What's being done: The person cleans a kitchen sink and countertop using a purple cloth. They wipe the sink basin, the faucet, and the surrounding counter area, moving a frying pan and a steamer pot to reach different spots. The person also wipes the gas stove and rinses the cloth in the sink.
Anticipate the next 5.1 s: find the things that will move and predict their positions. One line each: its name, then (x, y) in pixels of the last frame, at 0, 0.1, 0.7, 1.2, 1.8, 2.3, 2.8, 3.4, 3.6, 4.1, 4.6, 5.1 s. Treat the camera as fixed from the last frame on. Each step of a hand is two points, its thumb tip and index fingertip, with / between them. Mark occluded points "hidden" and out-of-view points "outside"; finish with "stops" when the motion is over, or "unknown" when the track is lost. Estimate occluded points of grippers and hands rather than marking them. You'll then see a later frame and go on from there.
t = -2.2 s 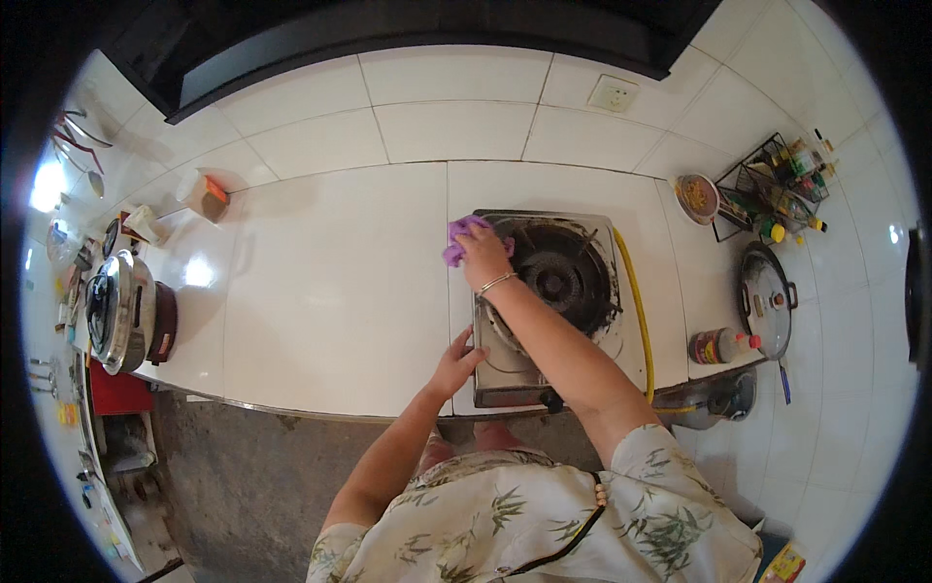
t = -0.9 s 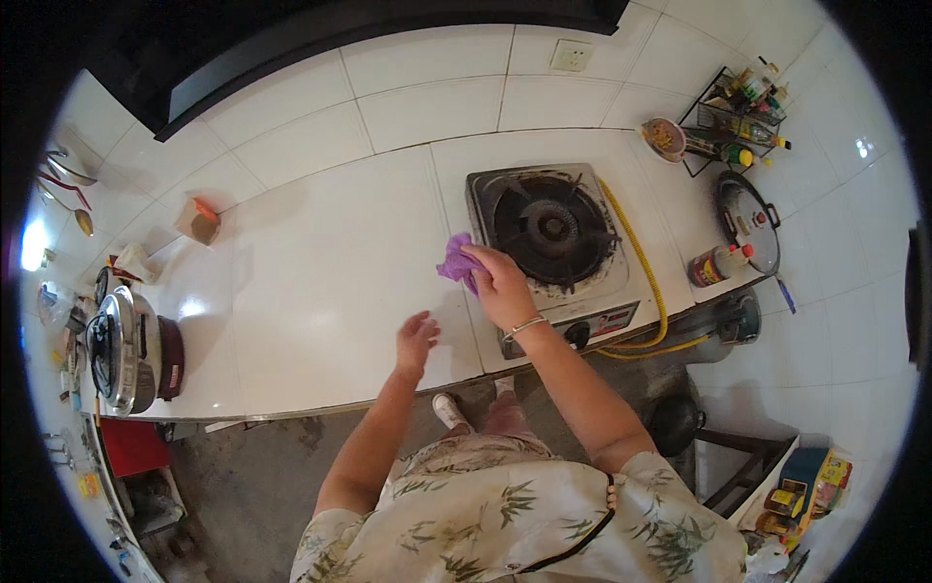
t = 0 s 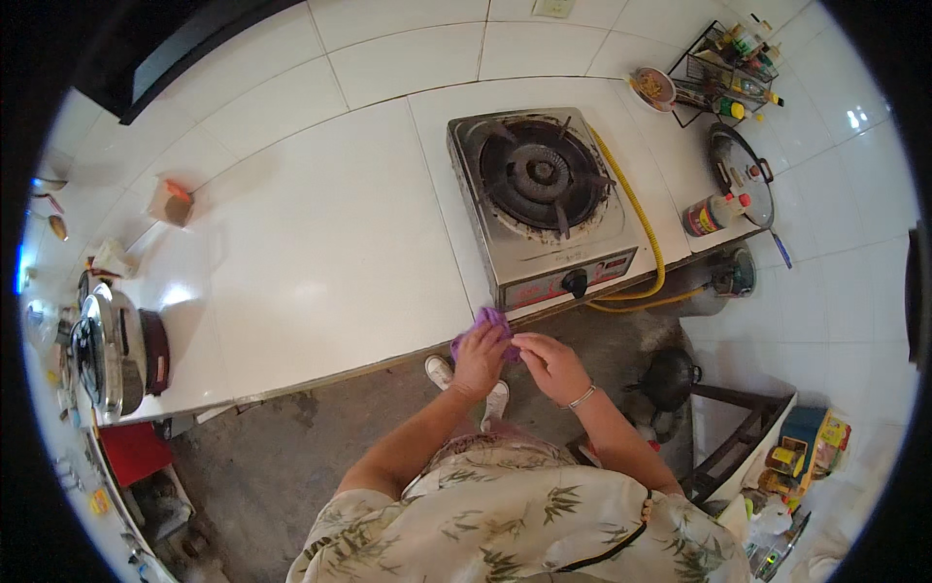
purple cloth: (486, 332) (498, 345) (350, 222) (502, 318) (593, 338) (596, 213) (616, 222) (678, 237) (654, 232) (650, 228) (663, 273) (583, 154)
single-burner gas stove: (542, 200) (542, 200) (542, 200) (542, 200) (542, 200) (531, 194) (531, 202) (510, 207) stops
yellow gas hose: (642, 216) (642, 216) (642, 216) (642, 216) (642, 216) (642, 216) (642, 216) (642, 216) (642, 216) (621, 234) (602, 235) (597, 224)
left hand: (501, 354)/(506, 333) (498, 367)/(505, 350) (368, 234)/(361, 211) (515, 334)/(521, 320) (584, 343)/(581, 324) (483, 252)/(452, 230) (473, 262)/(452, 255) (502, 335)/(507, 340) (626, 300)/(617, 294) (632, 285)/(625, 284) (616, 286)/(608, 285) (625, 298)/(619, 291)
right hand: (525, 355)/(517, 341) (519, 356)/(512, 343) (574, 408)/(567, 401) (560, 404)/(551, 397) (586, 348)/(588, 324) (596, 225)/(607, 200) (605, 226)/(604, 217) (676, 242)/(684, 230) (660, 253)/(661, 234) (644, 253)/(645, 222) (673, 279)/(666, 265) (584, 180)/(577, 155)

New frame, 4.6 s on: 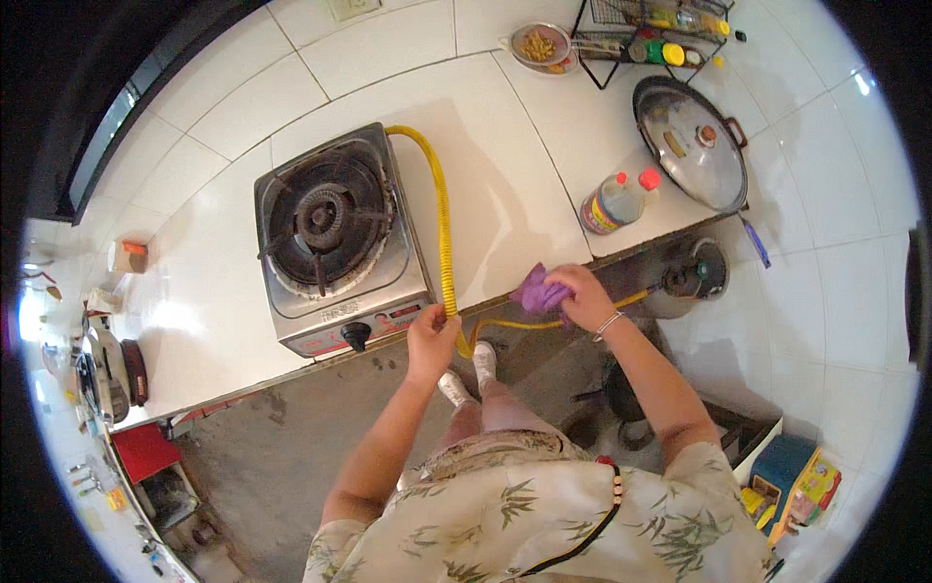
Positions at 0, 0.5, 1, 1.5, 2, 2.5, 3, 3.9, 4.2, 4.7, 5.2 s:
purple cloth: (542, 293) (453, 153) (439, 270) (543, 277) (516, 181) (491, 172) (464, 123) (388, 111) (457, 109) (515, 199) (494, 211)
yellow gas hose: (446, 255) (447, 233) (449, 237) (461, 235) (447, 216) stops
left hand: (456, 318)/(452, 314) (463, 332)/(458, 323) (463, 316)/(459, 310) (479, 309)/(470, 299) (487, 211)/(464, 181) (446, 182)/(446, 159) (424, 200)/(425, 171) (386, 172)/(381, 145) (397, 169)/(393, 139) (518, 215)/(521, 185) (527, 230)/(514, 194)
right hand: (560, 299)/(545, 282) (456, 183)/(446, 155) (459, 283)/(435, 280) (569, 239)/(558, 231) (540, 162)/(527, 145) (516, 200)/(507, 179) (455, 129)/(460, 106) (400, 114)/(399, 93) (462, 122)/(477, 99) (536, 260)/(540, 240) (626, 203)/(629, 198)

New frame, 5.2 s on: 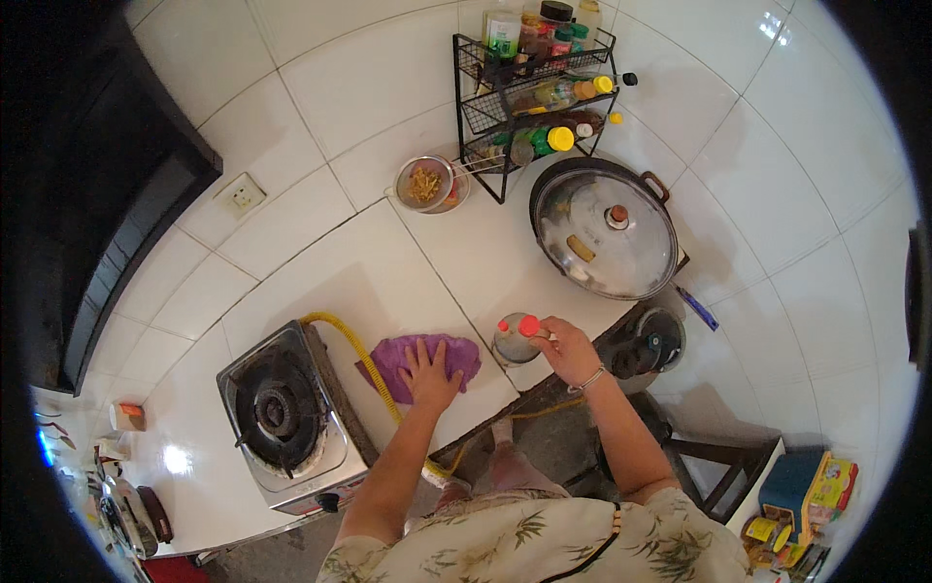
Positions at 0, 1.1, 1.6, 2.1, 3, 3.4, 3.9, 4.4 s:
purple cloth: (424, 364) (442, 270) (540, 317) (593, 311) (524, 331) (607, 317) (561, 334) (477, 335)
soy sauce bottle with red cap: (517, 337) (503, 195) stops
left hand: (459, 373)/(439, 342) (468, 271)/(455, 249) (492, 338)/(493, 314) (478, 415)/(471, 390) (447, 436)/(439, 413) (472, 416)/(467, 393) (478, 409)/(473, 385) (458, 404)/(446, 380)
right hand: (536, 337)/(540, 328) (561, 208)/(565, 189) (539, 354)/(538, 328) (599, 328)/(598, 311) (541, 333)/(534, 318) (608, 329)/(611, 313) (597, 333)/(598, 320) (478, 376)/(471, 338)

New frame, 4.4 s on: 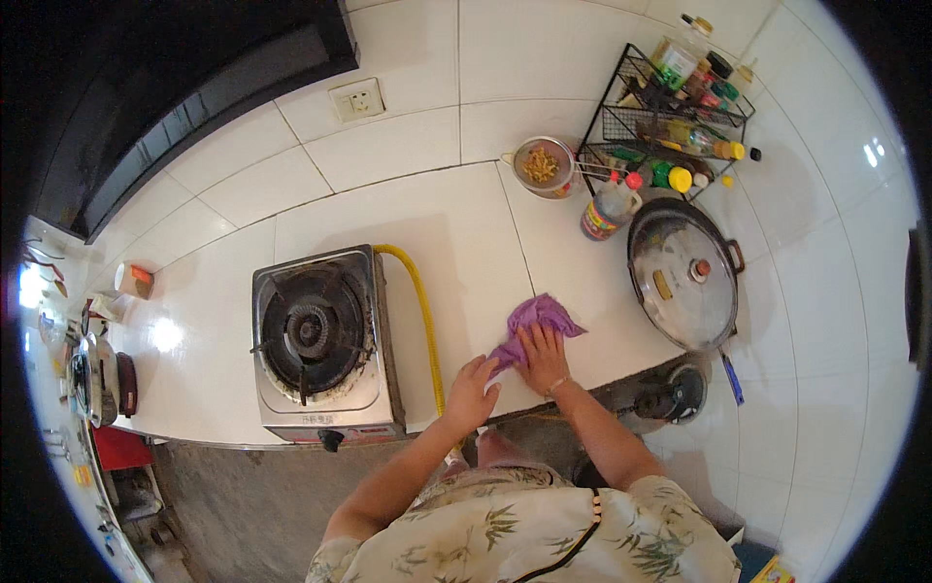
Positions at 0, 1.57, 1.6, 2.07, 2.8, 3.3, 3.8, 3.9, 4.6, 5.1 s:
purple cloth: (534, 326) (539, 366) (549, 357) (514, 276) (377, 207) (377, 207) (377, 207) (374, 206) (290, 240) (277, 382)
single-burner gas stove: (322, 345) (322, 345) (322, 345) (322, 345) (329, 353) (382, 338) (372, 336) stops
left hand: (496, 386)/(494, 359) (452, 418)/(444, 385) (456, 420)/(449, 388) (405, 402)/(399, 372) (246, 350)/(267, 356) (300, 339)/(313, 344) (333, 237)/(331, 223) (368, 231)/(371, 203) (304, 262)/(303, 238) (312, 408)/(302, 382)
right hand: (517, 365)/(526, 327) (558, 390)/(556, 368) (567, 383)/(568, 359) (504, 282)/(521, 259) (411, 228)/(415, 219) (478, 296)/(484, 278) (488, 308)/(504, 283) (500, 343)/(523, 318) (516, 416)/(526, 396) (458, 411)/(457, 393)

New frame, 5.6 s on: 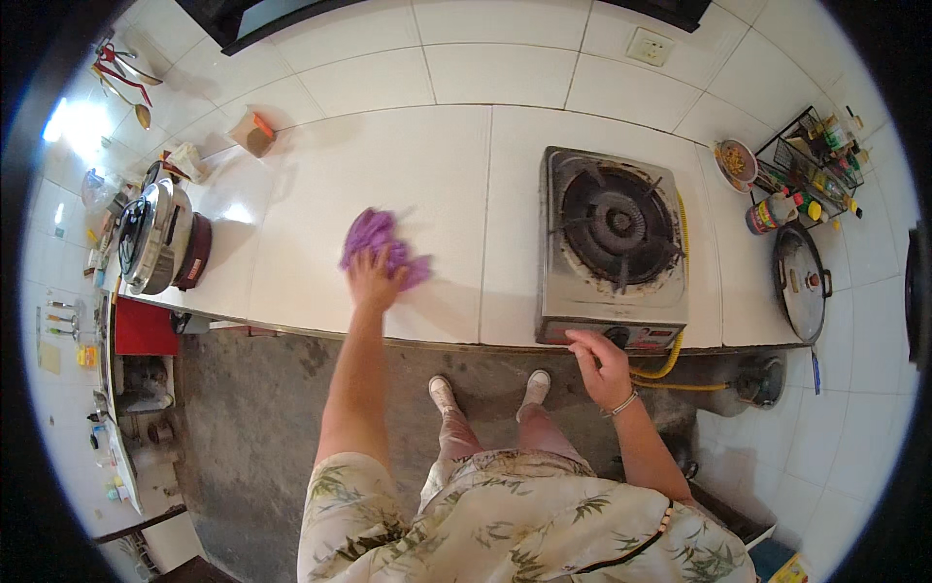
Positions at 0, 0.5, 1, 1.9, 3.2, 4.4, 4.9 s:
purple cloth: (382, 248) (309, 291) (403, 281) (289, 254) (255, 248) (263, 284) (211, 265)
steel steamer pot with lid: (160, 238) (160, 238) (160, 238) (160, 238) (169, 232) (233, 175) (233, 175)
left hand: (403, 269)/(385, 245) (331, 300)/(323, 290) (430, 315)/(429, 286) (253, 327)/(244, 319) (132, 259)/(145, 247) (288, 317)/(289, 292) (225, 284)/(230, 271)
right hand: (579, 348)/(574, 334) (438, 346)/(435, 334) (468, 325)/(470, 309) (303, 267)/(300, 242) (203, 219)/(205, 226) (331, 260)/(335, 264) (235, 292)/(233, 268)

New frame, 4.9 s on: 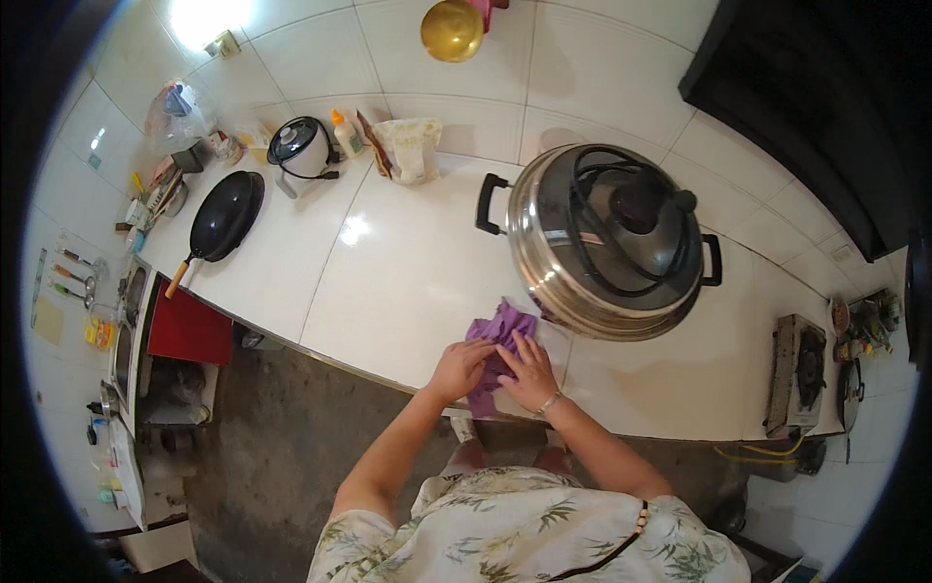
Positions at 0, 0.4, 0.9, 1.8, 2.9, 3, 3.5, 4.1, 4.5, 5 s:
purple cloth: (498, 347) (478, 280) (427, 298) (353, 335) (286, 237) (260, 249) (274, 303) (219, 302) (170, 316) (170, 242)
left hand: (479, 364)/(489, 348) (360, 380)/(356, 364) (348, 383)/(344, 372) (338, 427)/(332, 417) (245, 372)/(242, 364) (241, 360)/(238, 352) (259, 324)/(257, 304) (188, 383)/(184, 374) (185, 373)/(182, 366) (191, 307)/(195, 290)
right hand: (505, 380)/(503, 348) (459, 295)/(486, 256) (436, 318)/(427, 300) (365, 374)/(359, 344) (287, 266)/(299, 232) (262, 281)/(271, 249) (292, 344)/(290, 314) (237, 315)/(234, 304) (189, 326)/(184, 318) (182, 233)/(186, 223)

